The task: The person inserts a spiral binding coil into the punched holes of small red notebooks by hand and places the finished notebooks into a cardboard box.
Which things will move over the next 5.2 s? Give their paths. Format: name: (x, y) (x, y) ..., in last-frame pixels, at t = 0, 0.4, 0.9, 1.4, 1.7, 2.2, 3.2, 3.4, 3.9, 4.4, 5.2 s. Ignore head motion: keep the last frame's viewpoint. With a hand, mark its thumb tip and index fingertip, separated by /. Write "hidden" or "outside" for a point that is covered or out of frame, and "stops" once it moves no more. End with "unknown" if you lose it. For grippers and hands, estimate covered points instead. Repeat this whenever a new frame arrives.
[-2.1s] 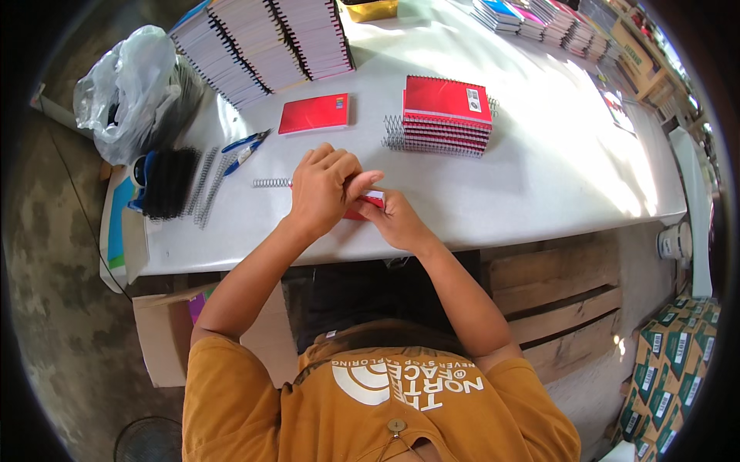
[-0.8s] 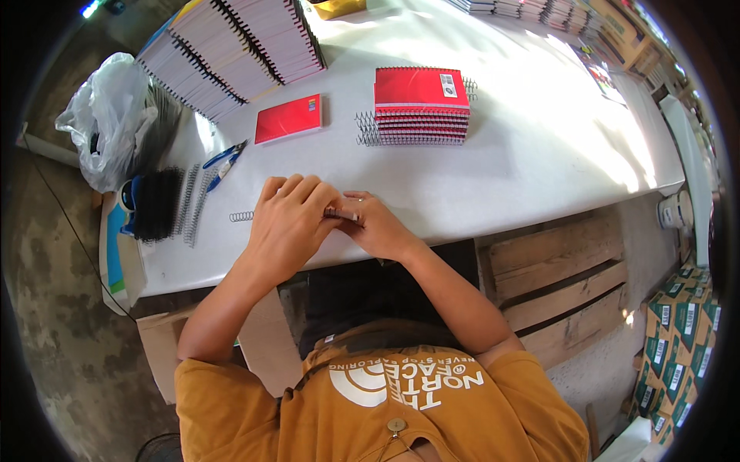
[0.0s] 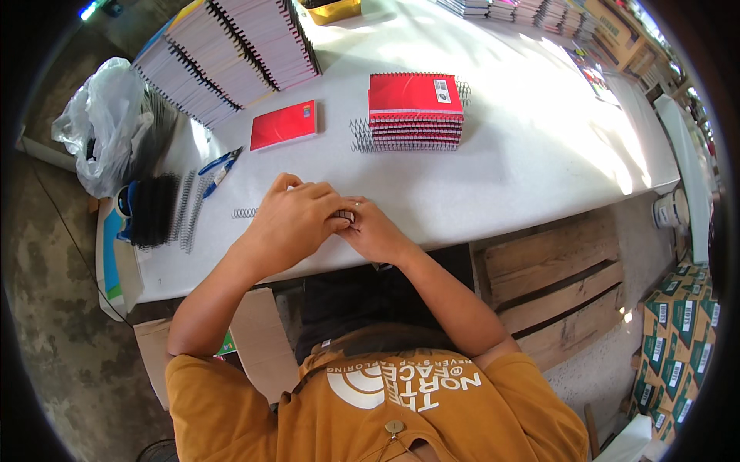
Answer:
small red notebook: (318, 217) (319, 218) (318, 221) (405, 63) (406, 96) stops
small red notebook: (284, 124) (284, 124) (284, 124) (284, 124) (284, 124) (284, 124) (282, 174) (304, 191) (307, 190) (313, 187) (314, 199)
black spiral binding coil: (294, 214) (296, 214) (295, 220) (414, 78) (408, 118) (401, 116) stops
black spiral binding coil: (195, 214) (195, 214) (195, 214) (195, 214) (195, 214) (195, 214) (195, 214) (195, 214) (188, 208) (230, 219) (234, 205)
left hand: (344, 223)/(342, 201) (350, 225)/(350, 203) (339, 224)/(345, 214) (364, 101)/(360, 75) (383, 98)/(369, 105) (376, 100)/(360, 102) (243, 174)/(259, 163) (275, 199)/(275, 173) (195, 202)/(187, 198) (248, 190)/(255, 211) (281, 198)/(243, 155)
right hand: (327, 226)/(318, 216) (336, 226)/(323, 217) (332, 229)/(322, 221) (446, 98)/(438, 75) (454, 99)/(453, 85) (434, 78)/(449, 59) (305, 194)/(289, 168) (323, 190)/(314, 175) (324, 189)/(311, 173) (330, 189)/(315, 170) (327, 204)/(313, 189)

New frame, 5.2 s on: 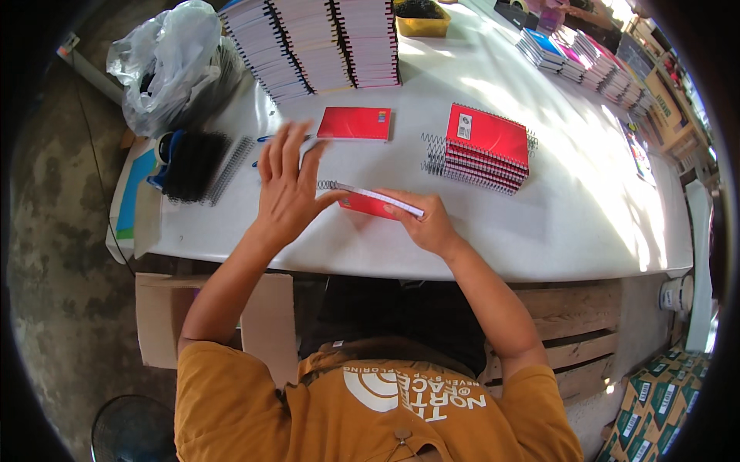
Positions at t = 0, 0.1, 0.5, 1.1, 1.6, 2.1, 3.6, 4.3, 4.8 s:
small red notebook: (379, 204) (368, 220) (359, 248) (365, 255) (351, 241) (354, 230) (494, 128) stops
small red notebook: (355, 122) (355, 122) (355, 122) (355, 122) (355, 122) (355, 122) (355, 122) (355, 122) (369, 168)
black spiral binding coil: (297, 187) (303, 196) (283, 217) (335, 231) (339, 225) (346, 218) (486, 108) (496, 112) (496, 112)
left hand: (342, 193)/(318, 141) (357, 240)/(322, 183) (362, 283)/(318, 226) (375, 307)/(348, 243) (383, 318)/(370, 249) (383, 246)/(395, 231) (488, 138)/(492, 124) (407, 110)/(399, 94) (325, 148)/(346, 151)
right hand: (384, 212)/(375, 194) (381, 223)/(372, 204) (375, 253)/(364, 230) (378, 266)/(362, 242) (363, 259)/(359, 219) (369, 242)/(370, 208) (547, 157)/(544, 145) (533, 154)/(538, 162) (373, 211)/(375, 184)

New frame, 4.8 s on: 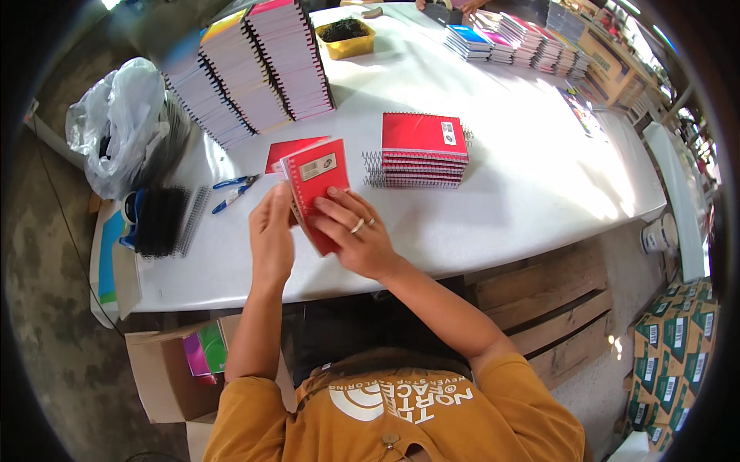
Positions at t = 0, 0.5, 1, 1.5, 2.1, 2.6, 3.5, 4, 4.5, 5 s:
small red notebook: (318, 194) (341, 218) (337, 220) (341, 219) (339, 229) (320, 270) (334, 240) (334, 254) (326, 274) (318, 264)
black spiral binding coil: (195, 221) (195, 221) (187, 217) (252, 231) (262, 232) (257, 263) (256, 233) (273, 244) (281, 261) (305, 251)
left hand: (271, 184)/(292, 183) (298, 236)/(299, 215) (199, 201)/(196, 200) (284, 213)/(285, 224) (295, 232)/(291, 211) (323, 282)/(254, 236) (295, 192)/(285, 212) (328, 262)/(279, 208) (332, 305)/(284, 257) (360, 325)/(330, 263)
right hand: (327, 233)/(322, 208) (348, 224)/(343, 205) (345, 222)/(334, 205) (349, 224)/(339, 209) (347, 232)/(334, 217) (333, 272)/(315, 258) (343, 244)/(331, 227) (345, 255)/(332, 237) (341, 279)/(319, 262) (334, 279)/(318, 253)

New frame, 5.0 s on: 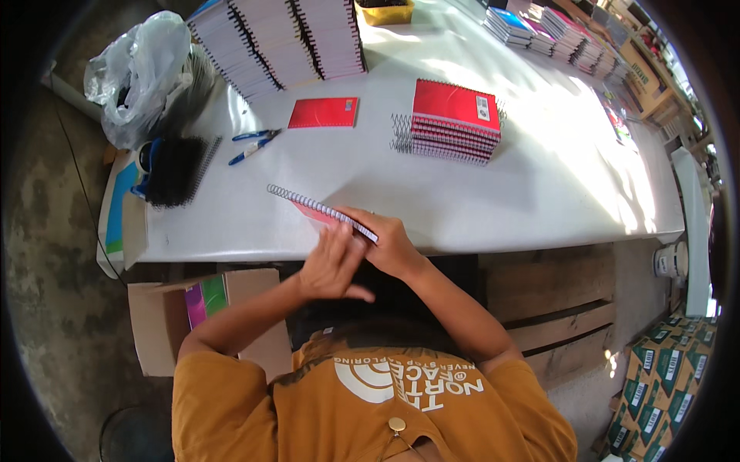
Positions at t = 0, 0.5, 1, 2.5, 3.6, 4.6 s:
small red notebook: (334, 223) (329, 210) (326, 214) (460, 108) stops
small red notebook: (324, 112) (324, 112) (324, 112) (324, 112) (355, 190) (351, 197)
black spiral binding coil: (323, 208) (318, 202) (313, 209) (449, 125) stops
left hand: (368, 292)/(347, 223) (354, 226)/(367, 207) (356, 225)/(363, 209) (364, 90)/(362, 80) (332, 202)/(335, 194) (199, 155)/(196, 150)
right hand: (348, 241)/(336, 211) (344, 223)/(340, 213) (344, 226)/(336, 214) (498, 139)/(510, 137) (375, 185)/(387, 155) (364, 206)/(352, 187)

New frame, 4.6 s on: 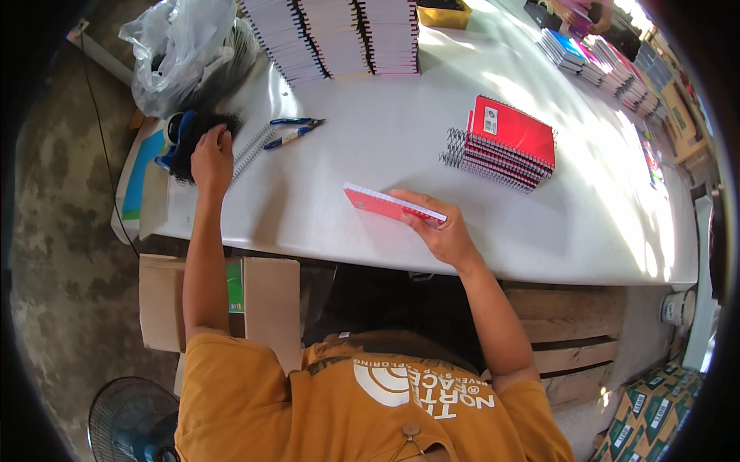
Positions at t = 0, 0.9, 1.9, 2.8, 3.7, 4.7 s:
small red notebook: (392, 206) (392, 204) (376, 249) (369, 223) (367, 214) (523, 120)
black spiral binding coil: (222, 150) (307, 173) (330, 211) (358, 208) (353, 200) (530, 105)
left hand: (231, 136)/(228, 129) (345, 186)/(339, 175) (383, 305)/(369, 239) (396, 299)/(388, 236) (392, 230)/(405, 220) (548, 142)/(543, 115)
right hand: (403, 216)/(394, 195) (407, 209)/(398, 189) (387, 252)/(373, 230) (380, 238)/(378, 197) (380, 230)/(378, 206) (560, 163)/(562, 149)

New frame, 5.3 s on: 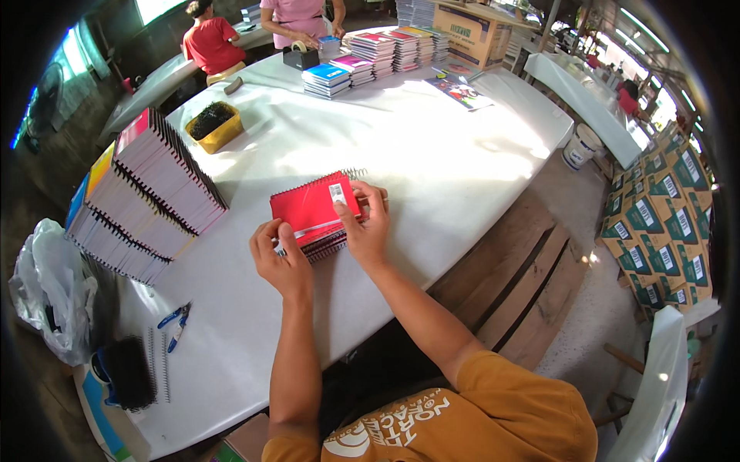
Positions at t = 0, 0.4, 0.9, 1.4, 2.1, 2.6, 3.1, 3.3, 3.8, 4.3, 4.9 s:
small red notebook: (314, 206) (311, 201) (313, 200) (313, 202) (316, 204) (317, 191) stops
left hand: (276, 223)/(276, 225) (270, 218)/(273, 228) (266, 215)/(268, 231) (265, 217)/(265, 228) (265, 222)/(282, 216) (154, 372)/(138, 356) outside outside outside outside outside
right hand: (334, 203)/(356, 182) (331, 194)/(346, 182) (329, 199)/(344, 180) (333, 198)/(345, 181) (350, 201)/(347, 187) (449, 225)/(461, 192) (477, 206)/(463, 204) (469, 200)/(462, 201) (470, 199)/(465, 205) (468, 197)/(463, 199) (469, 198)/(460, 200)

